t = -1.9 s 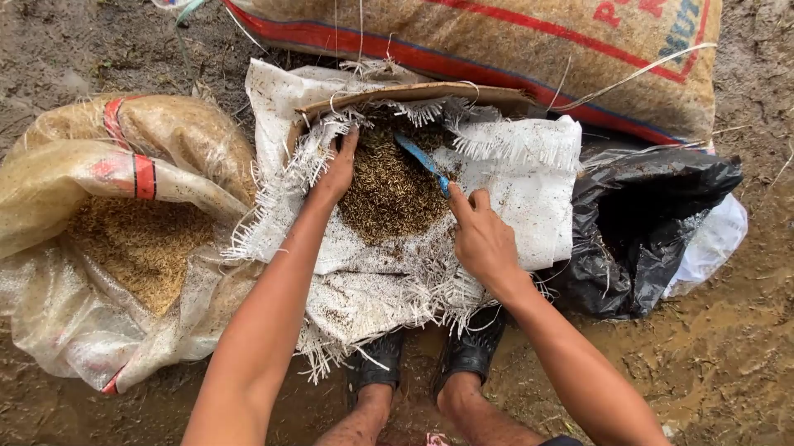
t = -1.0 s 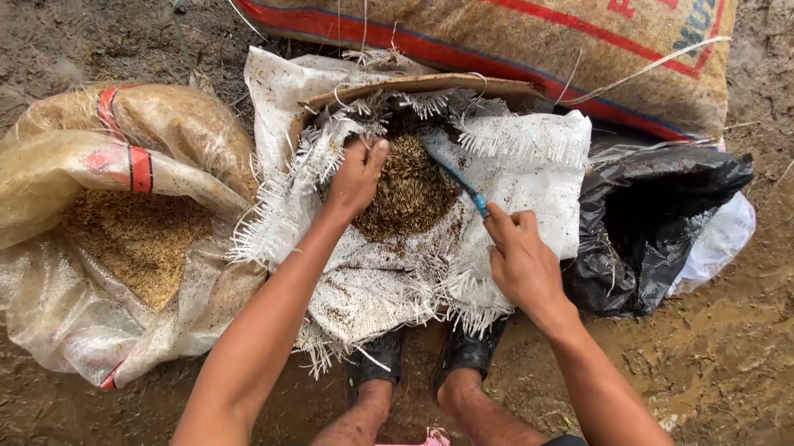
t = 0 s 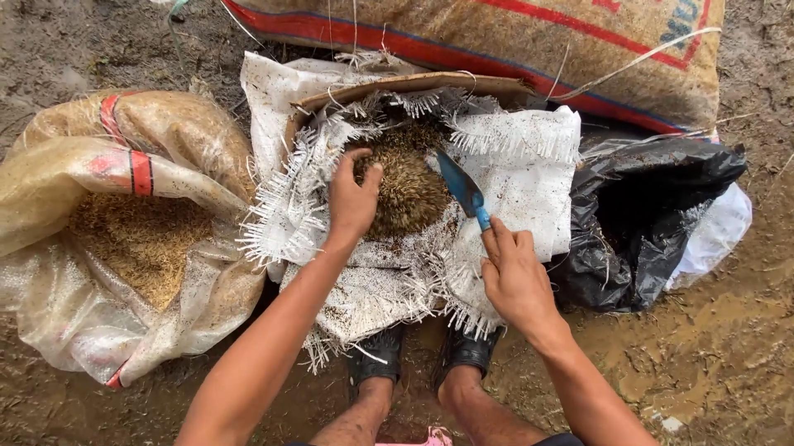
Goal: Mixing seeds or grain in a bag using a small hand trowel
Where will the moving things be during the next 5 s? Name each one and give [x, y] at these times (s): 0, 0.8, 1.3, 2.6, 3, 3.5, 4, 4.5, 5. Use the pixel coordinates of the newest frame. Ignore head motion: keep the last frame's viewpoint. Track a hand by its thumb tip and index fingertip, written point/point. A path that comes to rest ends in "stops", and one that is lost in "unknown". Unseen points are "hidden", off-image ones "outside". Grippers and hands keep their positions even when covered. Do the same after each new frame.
blue hand trowel with wooden handle: [475, 207] [451, 210] [477, 216] [462, 199] [456, 170] [454, 190] [463, 212] [444, 206] [453, 206]
left hand: [378, 167]/[370, 155] [411, 175]/[389, 150] [392, 203]/[356, 178] [379, 170]/[367, 173] [404, 135]/[379, 149] [394, 142]/[375, 145] [394, 192]/[360, 164] [391, 148]/[366, 155] [382, 172]/[382, 166]
right hand: [486, 267]/[494, 226] [462, 260]/[467, 223] [488, 276]/[494, 237] [469, 256]/[480, 218] [458, 218]/[467, 182] [466, 244]/[469, 200] [466, 268]/[473, 231] [454, 255]/[458, 215] [466, 265]/[475, 225]

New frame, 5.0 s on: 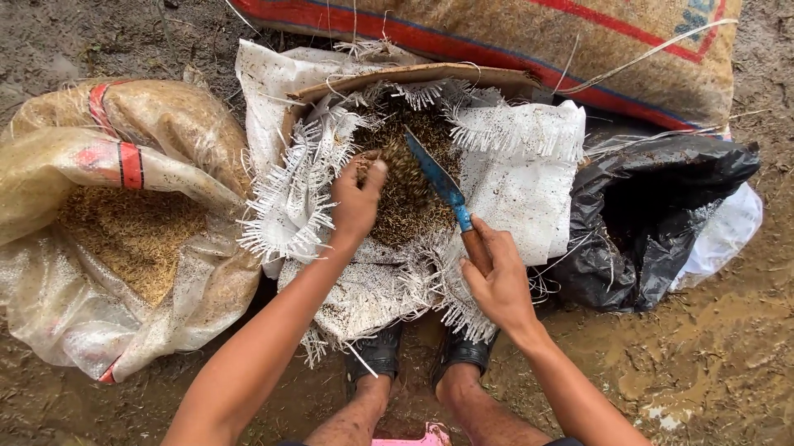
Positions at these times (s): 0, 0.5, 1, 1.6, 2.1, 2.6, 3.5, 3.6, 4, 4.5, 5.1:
blue hand trowel with wooden handle: [455, 203] [472, 193] [481, 190] [478, 205] [451, 205] [458, 169] [461, 204] [454, 199] [449, 199] [465, 207] [444, 203]
dark mixture of grain husks and soil: [404, 181] [389, 169] [392, 171] [401, 165] [407, 175] [407, 181] [409, 174] [412, 174] [406, 176] [405, 174] [408, 168]
left hand: [382, 168]/[382, 161] [408, 200]/[443, 172] [451, 221]/[463, 213] [415, 229]/[398, 175] [374, 189]/[385, 136] [400, 137]/[390, 159] [396, 162]/[362, 155] [406, 155]/[370, 136] [383, 129]/[371, 134] [402, 183]/[360, 159] [383, 145]/[373, 150]
right hand: [467, 264]/[478, 223] [474, 251]/[491, 213] [474, 246]/[495, 206] [483, 260]/[494, 219] [456, 259]/[467, 222] [455, 216]/[470, 184] [459, 255]/[470, 224] [451, 249]/[463, 220] [451, 250]/[462, 215] [461, 255]/[476, 225] [448, 251]/[459, 216]

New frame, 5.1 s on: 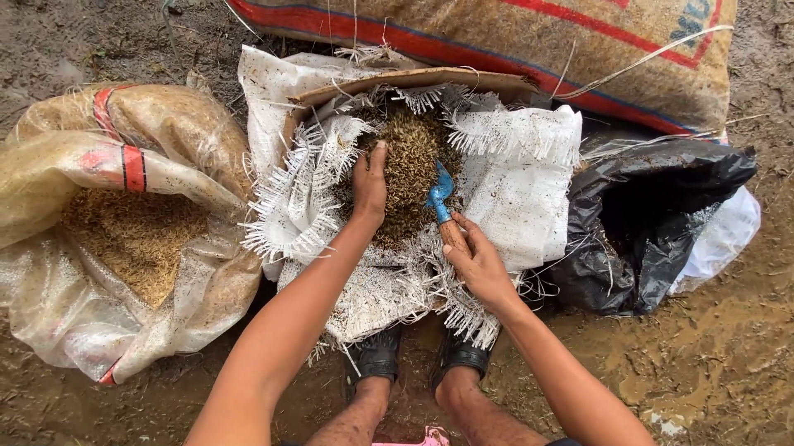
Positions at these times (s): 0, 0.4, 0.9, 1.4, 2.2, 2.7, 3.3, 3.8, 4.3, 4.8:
blue hand trowel with wooden handle: [440, 206] [443, 205] [461, 210] [442, 214] [441, 206] [460, 185] [460, 198] [415, 171] [392, 162] [450, 162]
dark mixture of grain husks and soil: [404, 171] [400, 175] [403, 175] [407, 167] [404, 182] [406, 182] [401, 188] [391, 184] [389, 187] [392, 180]
left hand: [381, 149]/[371, 153] [371, 143]/[371, 135] [392, 184]/[360, 168] [396, 161]/[377, 155] [383, 159]/[406, 163] [392, 136]/[366, 142] [387, 135]/[372, 143] [335, 94]/[332, 97] [326, 93]/[328, 94] [334, 97]/[332, 100]
right hand: [444, 253]/[456, 218] [445, 259]/[456, 221] [456, 265]/[472, 231] [448, 262]/[460, 231] [443, 264]/[453, 231] [454, 235]/[473, 204] [467, 246]/[474, 214] [439, 226]/[431, 189] [433, 202]/[410, 176] [466, 214]/[465, 182]

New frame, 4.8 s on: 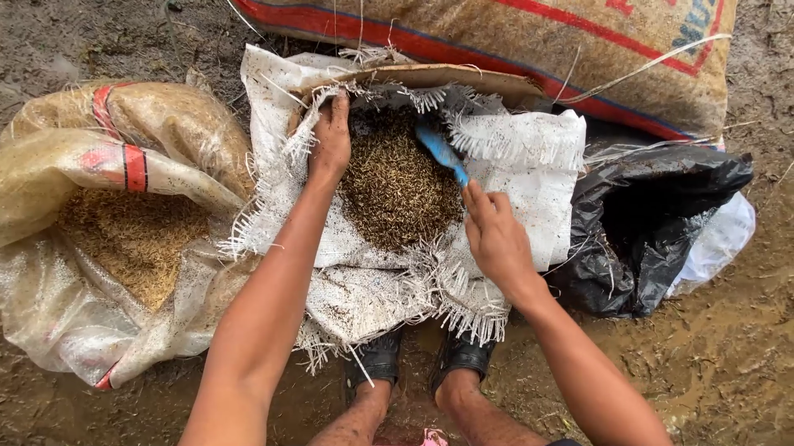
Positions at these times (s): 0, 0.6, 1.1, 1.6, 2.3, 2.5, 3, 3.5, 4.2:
blue hand trowel with wooden handle: [455, 166] [460, 193] [485, 206] [456, 210] [481, 206] [478, 218] [458, 210] [486, 216] [496, 207]
dark mixture of grain husks and soil: [397, 183] [408, 189] [414, 188] [409, 177] [413, 181] [405, 176] [407, 170] [402, 169] [392, 176]
left hand: [341, 100]/[337, 103] [406, 150]/[382, 137] [392, 159]/[393, 165] [421, 186]/[381, 150] [392, 212]/[371, 150] [414, 224]/[361, 183] [409, 166]/[379, 156] [410, 253]/[421, 185] [450, 231]/[470, 206]
right hand: [471, 217]/[470, 186] [468, 236]/[478, 208] [503, 248]/[513, 222] [470, 247]/[476, 224] [490, 256]/[502, 223] [480, 264]/[493, 237] [463, 257]/[472, 227] [495, 270]/[503, 237] [500, 252]/[513, 229]

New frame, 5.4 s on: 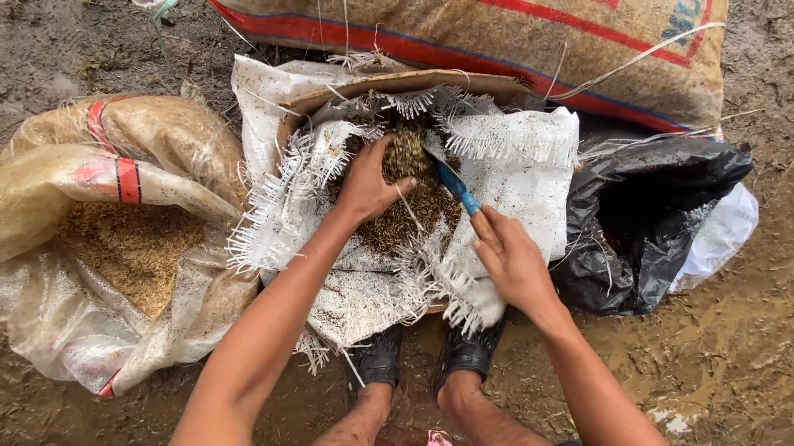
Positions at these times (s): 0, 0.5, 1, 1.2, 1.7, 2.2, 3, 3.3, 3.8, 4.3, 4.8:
blue hand trowel with wooden handle: [463, 196] [449, 161] [455, 195] [482, 204] [445, 199] [462, 200] [442, 198] [441, 201] [463, 194] [440, 165] [452, 206]
left hand: [412, 180]/[392, 139] [407, 146]/[389, 157] [392, 144]/[397, 142] [387, 177]/[363, 156] [401, 151]/[376, 142] [385, 174]/[369, 161] [401, 192]/[379, 135] [368, 154]/[365, 137] [386, 167]/[359, 157] [402, 128]/[390, 153] [384, 144]/[371, 146]
right hand: [474, 243]/[484, 210] [452, 209]/[461, 177] [475, 243]/[478, 209] [485, 250]/[498, 221] [456, 241]/[463, 214] [468, 257]/[481, 221] [448, 240]/[461, 215] [449, 255]/[461, 222] [459, 245]/[477, 217] [439, 213]/[455, 180] [463, 256]/[474, 220]

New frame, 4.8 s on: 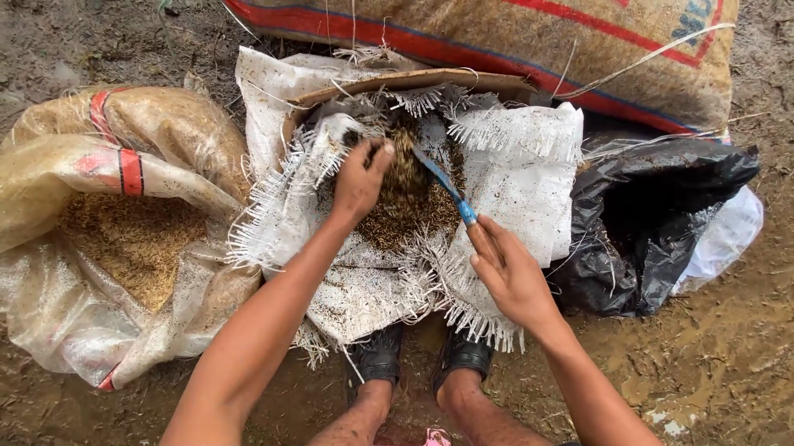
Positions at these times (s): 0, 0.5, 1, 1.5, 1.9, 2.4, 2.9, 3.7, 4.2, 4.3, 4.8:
blue hand trowel with wooden handle: [460, 204] [480, 204] [452, 204] [453, 202] [456, 205] [453, 219] [451, 210] [465, 202] [450, 166] [451, 169] [458, 223]
left hand: [393, 141]/[379, 142] [394, 188]/[372, 161] [412, 165]/[384, 149] [382, 160]/[387, 152] [383, 165]/[383, 154] [415, 189]/[369, 171] [389, 160]/[378, 159] [400, 171]/[376, 155] [417, 129]/[397, 156] [405, 128]/[395, 150] [416, 187]/[406, 159]
right hand: [470, 255]/[481, 219] [481, 256]/[494, 225] [462, 249]/[473, 227] [459, 261]/[474, 226] [463, 265]/[476, 227] [452, 270]/[466, 246] [448, 263]/[467, 233] [457, 259]/[479, 226] [445, 216]/[465, 181] [451, 215]/[469, 185] [467, 279]/[480, 244]

